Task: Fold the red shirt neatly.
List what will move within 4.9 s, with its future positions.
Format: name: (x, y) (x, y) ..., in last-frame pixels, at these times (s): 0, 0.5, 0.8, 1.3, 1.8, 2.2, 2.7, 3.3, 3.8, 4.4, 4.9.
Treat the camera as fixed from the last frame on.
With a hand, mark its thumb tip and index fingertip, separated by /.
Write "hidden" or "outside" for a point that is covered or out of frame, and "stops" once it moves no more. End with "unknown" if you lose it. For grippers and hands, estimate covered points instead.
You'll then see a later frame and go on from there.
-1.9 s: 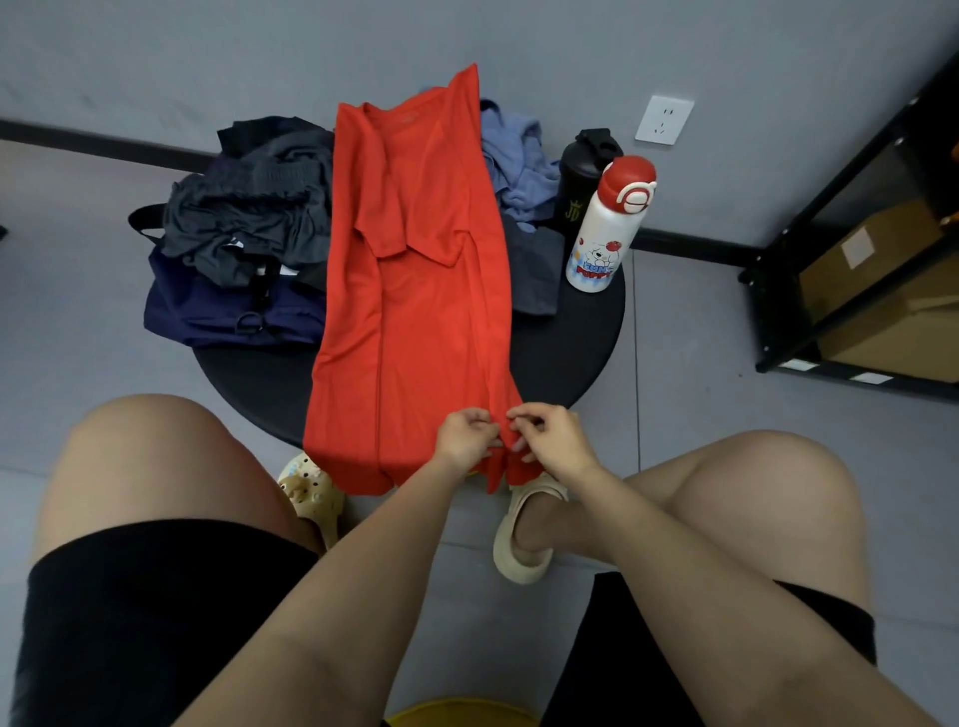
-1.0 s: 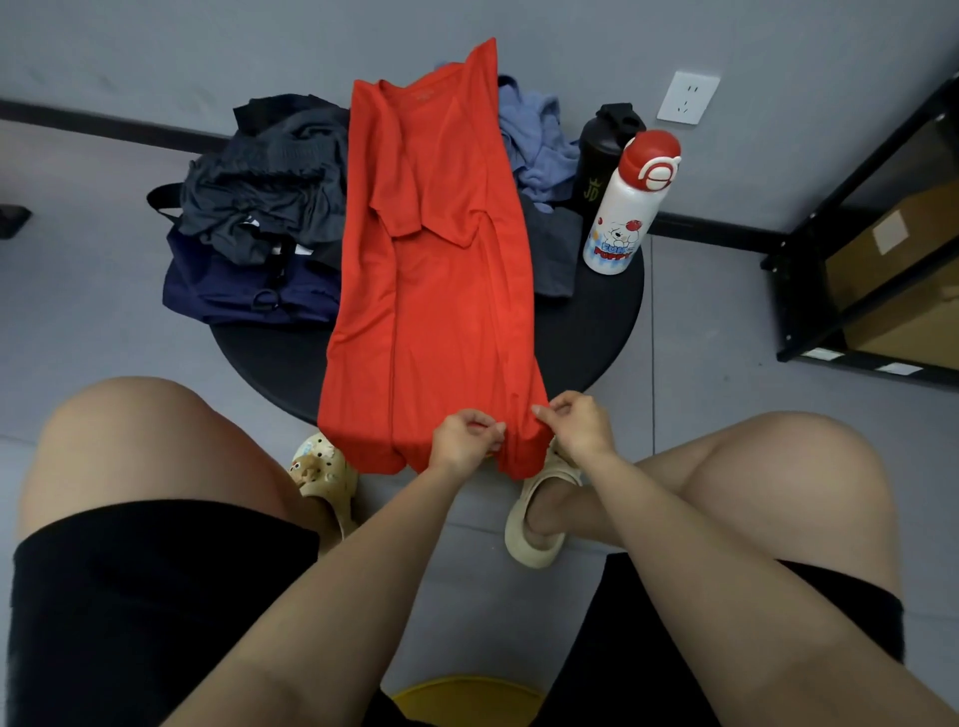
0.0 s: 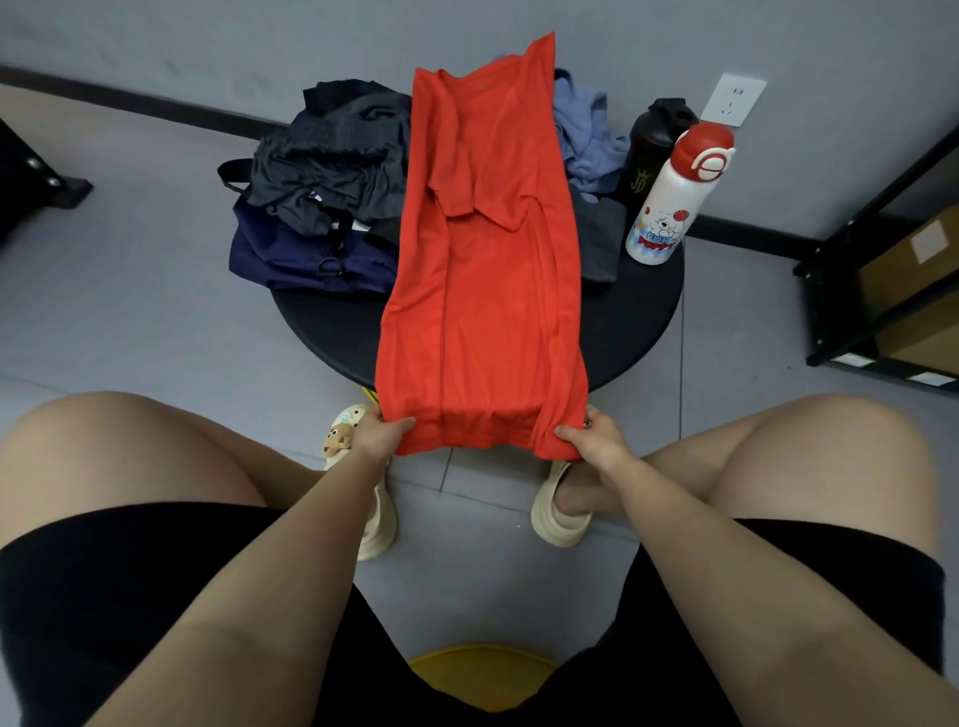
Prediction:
red shirt: (485, 258) (488, 266) (487, 249) (488, 227) (486, 259) (492, 312) (497, 255) (493, 213) (490, 224) (490, 215) (489, 215)
left hand: (411, 424)/(397, 411) (409, 411)/(394, 404) (396, 436)/(414, 383) (374, 332)/(384, 315) (398, 381)/(405, 375) (399, 411)/(407, 403) (415, 233)/(421, 227) (440, 98)/(443, 109) (426, 88)/(427, 106) (423, 200)/(409, 164) (420, 285)/(392, 275)
right hand: (551, 432)/(561, 422) (579, 421)/(584, 402) (555, 413)/(570, 372) (572, 349)/(563, 335) (584, 367)/(571, 356) (600, 394)/(588, 384) (604, 237)/(595, 230) (573, 131)/(566, 129) (566, 125)/(566, 132) (550, 209)/(571, 189) (549, 287)/(581, 286)

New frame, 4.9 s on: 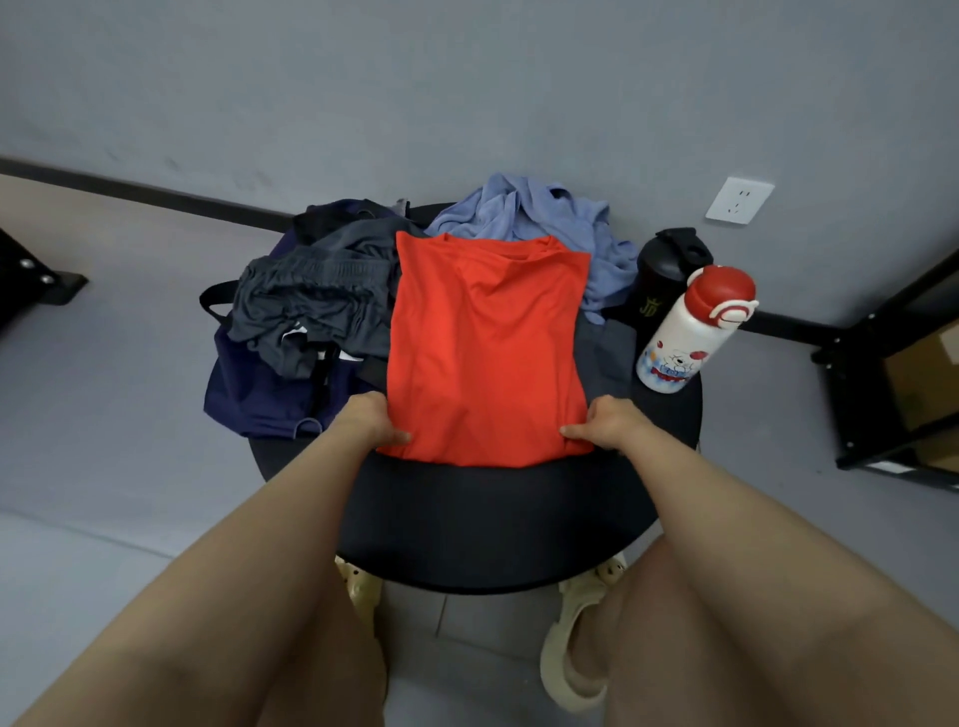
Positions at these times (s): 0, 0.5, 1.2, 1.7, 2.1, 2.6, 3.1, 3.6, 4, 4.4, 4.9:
red shirt: (487, 352) (490, 362) (498, 437) (501, 438) (503, 442) (499, 444) (495, 438) (494, 445) (495, 430) stops
left hand: (411, 435)/(381, 418) (397, 454)/(396, 443) (383, 517)/(369, 524) (417, 344)/(376, 322) (432, 339)/(417, 337) (439, 335)/(427, 332) (391, 327)/(379, 317) (399, 336)/(389, 325) (394, 324)/(385, 317) (389, 314)/(380, 296) (440, 441)/(444, 399)
right hand: (554, 431)/(590, 426) (591, 442)/(590, 432) (643, 509)/(642, 491) (578, 341)/(599, 332) (561, 335)/(569, 337) (543, 334)/(550, 327) (573, 323)/(585, 314) (524, 344)/(522, 334) (565, 312)/(568, 297) (566, 308)/(580, 287) (541, 413)/(545, 387)

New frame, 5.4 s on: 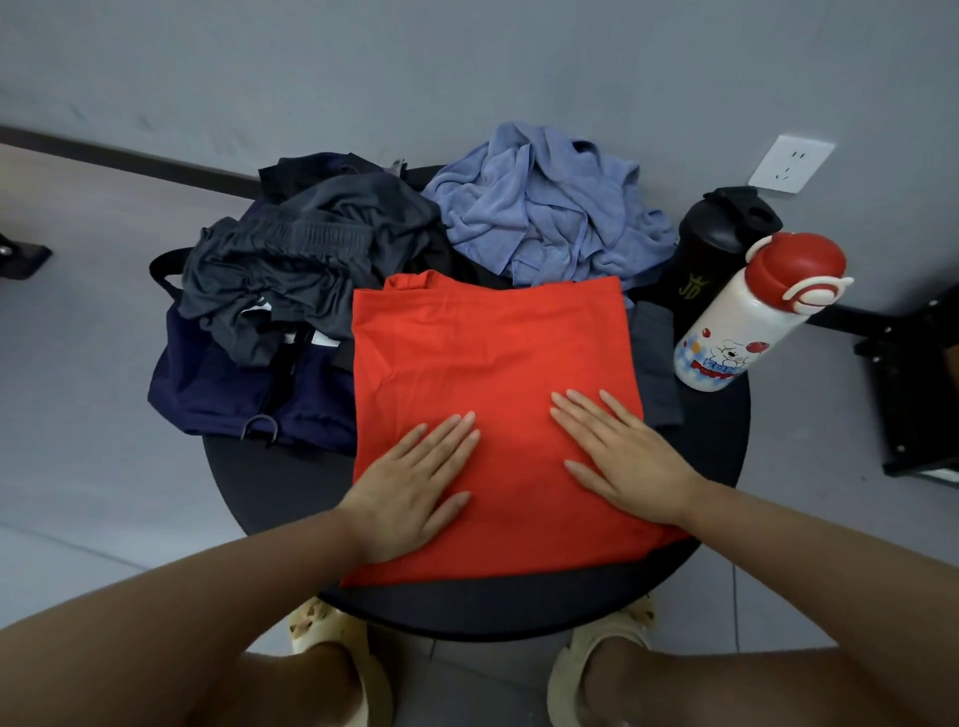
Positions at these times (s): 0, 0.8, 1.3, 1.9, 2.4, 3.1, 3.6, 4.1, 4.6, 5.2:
red shirt: (502, 427) (501, 435) (498, 435) (503, 446) (513, 508) (508, 434) (508, 426) (509, 428) (510, 470) (500, 474)
left hand: (465, 486)/(466, 430) (451, 561)/(469, 478) (352, 562)/(438, 510) (386, 574)/(429, 551) (382, 594)/(378, 618) (369, 364)/(373, 362) (386, 384)/(369, 341) (385, 475)/(369, 483) (366, 520)/(341, 502) (601, 525)/(612, 465)
right hand: (563, 456)/(558, 408) (612, 563)/(576, 464) (634, 547)/(583, 497) (666, 544)/(622, 516) (674, 555)/(658, 567) (638, 371)/(634, 359) (625, 378)/(659, 353) (612, 472)/(624, 455) (646, 500)/(658, 498) (650, 528)/(662, 530)

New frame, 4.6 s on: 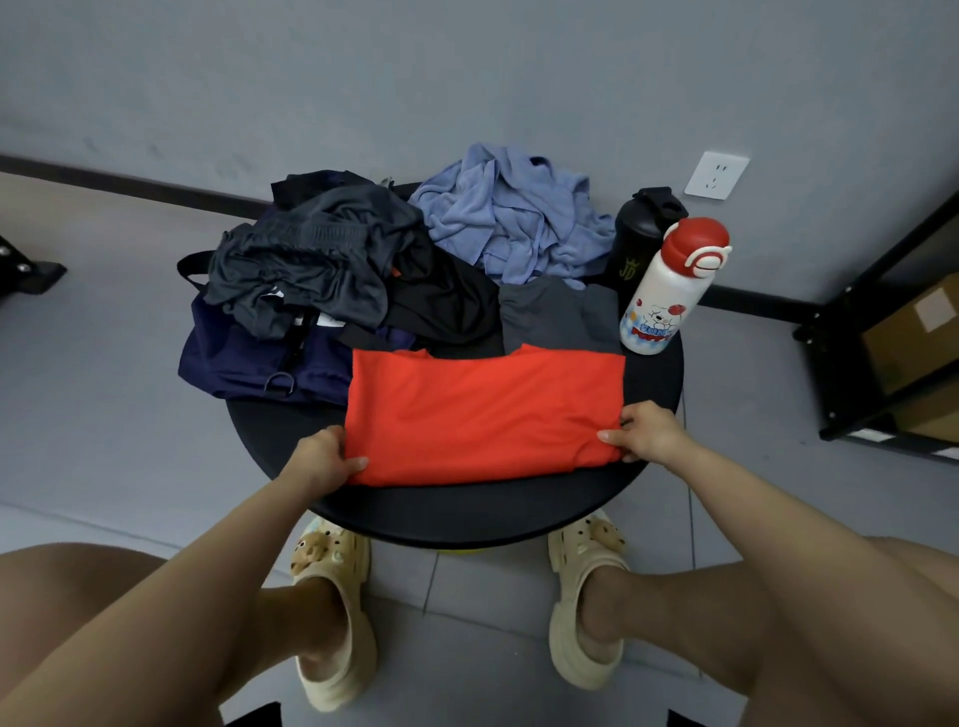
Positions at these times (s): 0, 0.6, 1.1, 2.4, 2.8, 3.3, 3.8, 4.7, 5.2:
red shirt: (485, 417) (477, 417) (475, 419) (494, 441) (496, 456) (495, 451) (463, 439) (499, 438) (500, 436)
left hand: (367, 459)/(346, 448) (557, 450)/(565, 404) (556, 473)/(559, 423) (436, 449)/(428, 402) (377, 435)/(356, 402) (385, 448)/(374, 457) (358, 404)/(354, 404) (438, 526)/(445, 472) (443, 493)/(450, 460)
right hand: (596, 437)/(607, 437) (599, 456)/(608, 457) (601, 469)/(614, 473) (533, 449)/(529, 400) (524, 462)/(522, 409) (450, 475)/(448, 421) (405, 438)/(413, 410) (400, 415)/(401, 386) (411, 401)/(418, 391)

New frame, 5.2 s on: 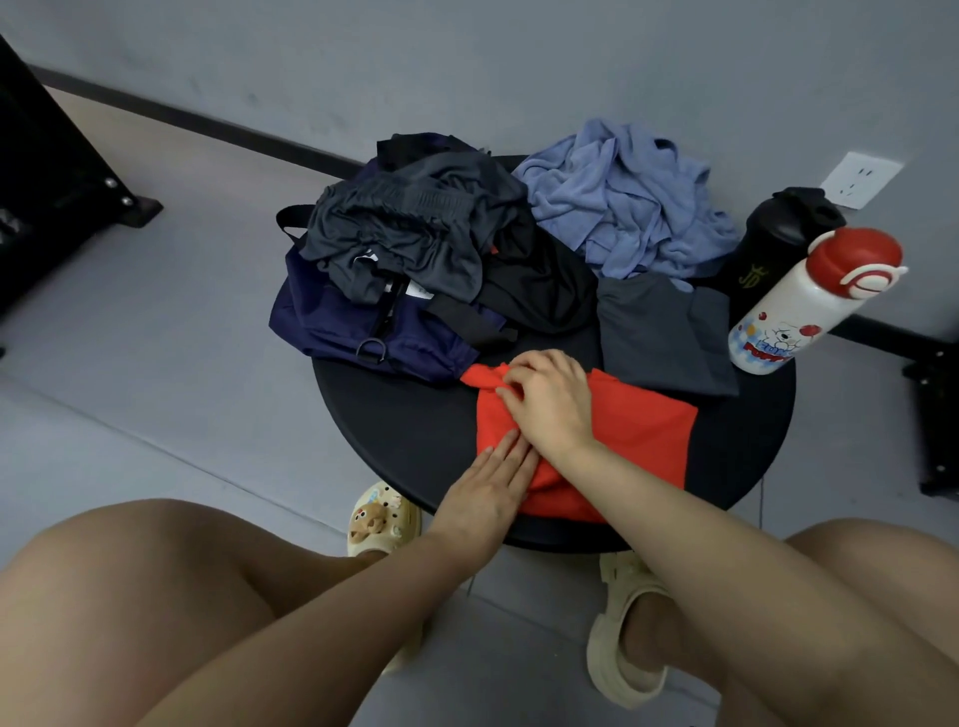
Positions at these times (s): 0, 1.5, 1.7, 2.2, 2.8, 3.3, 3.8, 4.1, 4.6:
red shirt: (590, 439) (633, 444) (647, 451) (642, 452) (637, 461) (648, 470) (662, 469) (679, 409) (688, 306)
left hand: (524, 490)/(531, 455) (663, 527)/(675, 481) (609, 430)/(631, 399) (631, 458)/(622, 407) (595, 429)/(562, 426) (610, 446)/(592, 414) (607, 444)/(601, 415) (619, 397)/(596, 358) (640, 313)/(624, 278)
right hand: (500, 388)/(507, 378) (675, 434)/(682, 425) (660, 416)/(656, 395) (642, 442)/(664, 405) (654, 444)/(726, 441) (666, 455)/(691, 434) (677, 442)/(699, 416) (704, 390)/(725, 362) (732, 305)/(741, 267)

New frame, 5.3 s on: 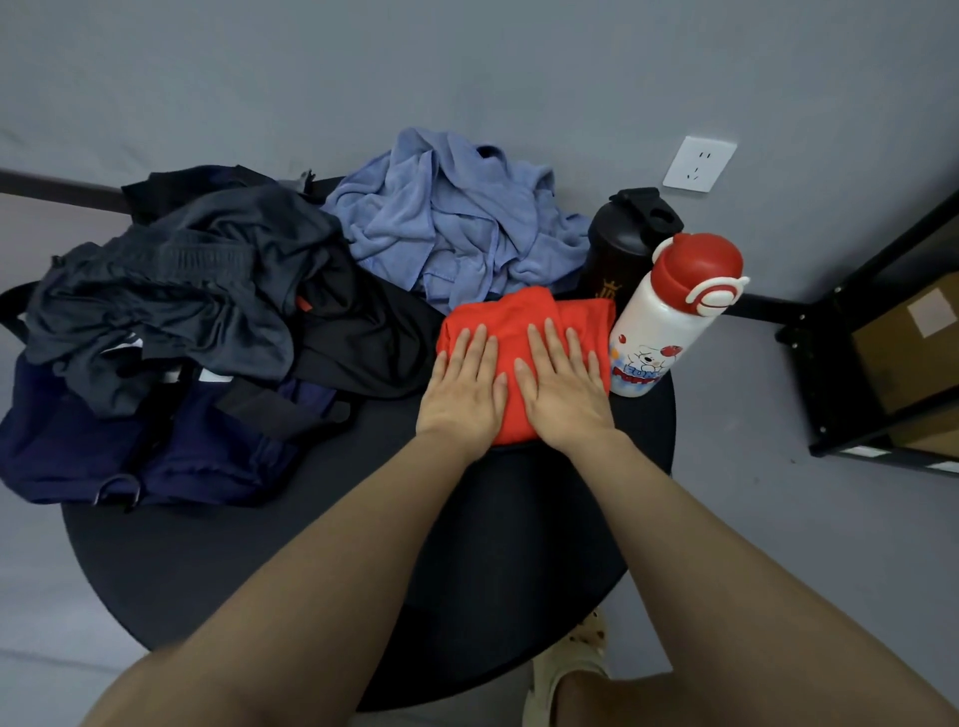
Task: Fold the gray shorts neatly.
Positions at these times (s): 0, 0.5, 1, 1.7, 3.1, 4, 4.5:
red shirt: (520, 360) (537, 368) stops
dark gray shorts with white stripes: (180, 288) (180, 288) (180, 288) (183, 282) (32, 204) hidden hidden
left hand: (498, 370)/(487, 327) (485, 382)/(482, 335) (221, 315)/(211, 264) (141, 332)/(138, 300) outside unknown
right hand: (521, 362)/(536, 321) (517, 356)/(535, 319) (336, 327)/(352, 276) (214, 300)/(225, 286) outside unknown

